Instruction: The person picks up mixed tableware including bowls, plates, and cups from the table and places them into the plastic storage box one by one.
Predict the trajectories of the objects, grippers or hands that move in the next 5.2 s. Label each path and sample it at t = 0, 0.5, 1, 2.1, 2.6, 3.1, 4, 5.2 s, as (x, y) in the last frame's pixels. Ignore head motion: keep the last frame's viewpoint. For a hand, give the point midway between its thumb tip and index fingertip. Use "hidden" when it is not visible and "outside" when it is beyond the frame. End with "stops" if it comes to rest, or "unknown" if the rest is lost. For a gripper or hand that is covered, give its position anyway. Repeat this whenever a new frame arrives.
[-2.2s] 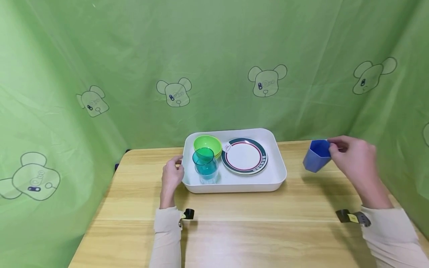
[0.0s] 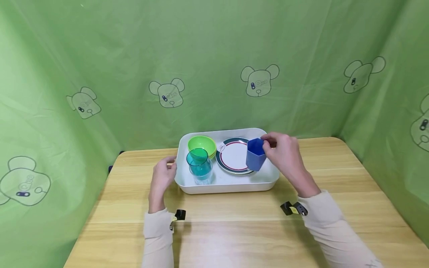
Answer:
blue pentagonal plastic cup: (256, 154) (250, 155) (243, 156) (232, 155) (228, 155) (217, 150) (198, 146) (198, 155)
left hand: (187, 160) (194, 149) (221, 146) (236, 146) (231, 147) (217, 141) (197, 138) (200, 146)
right hand: (274, 140) (266, 141) (260, 142) (248, 142) (242, 144) (242, 143) (265, 153) (282, 154)

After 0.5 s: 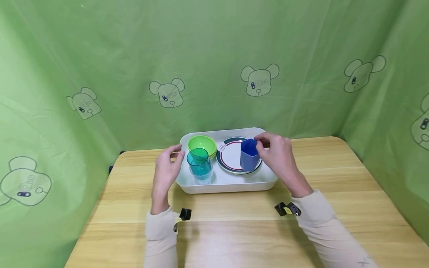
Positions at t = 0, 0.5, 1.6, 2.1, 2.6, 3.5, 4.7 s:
blue pentagonal plastic cup: (250, 155) (244, 155) (232, 155) (228, 155) (218, 150) (198, 146) (198, 155)
left hand: (194, 149) (221, 146) (237, 145) (231, 147) (217, 141) (197, 138) (201, 146)
right hand: (267, 141) (260, 142) (248, 142) (242, 144) (242, 142) (265, 152) (282, 153)

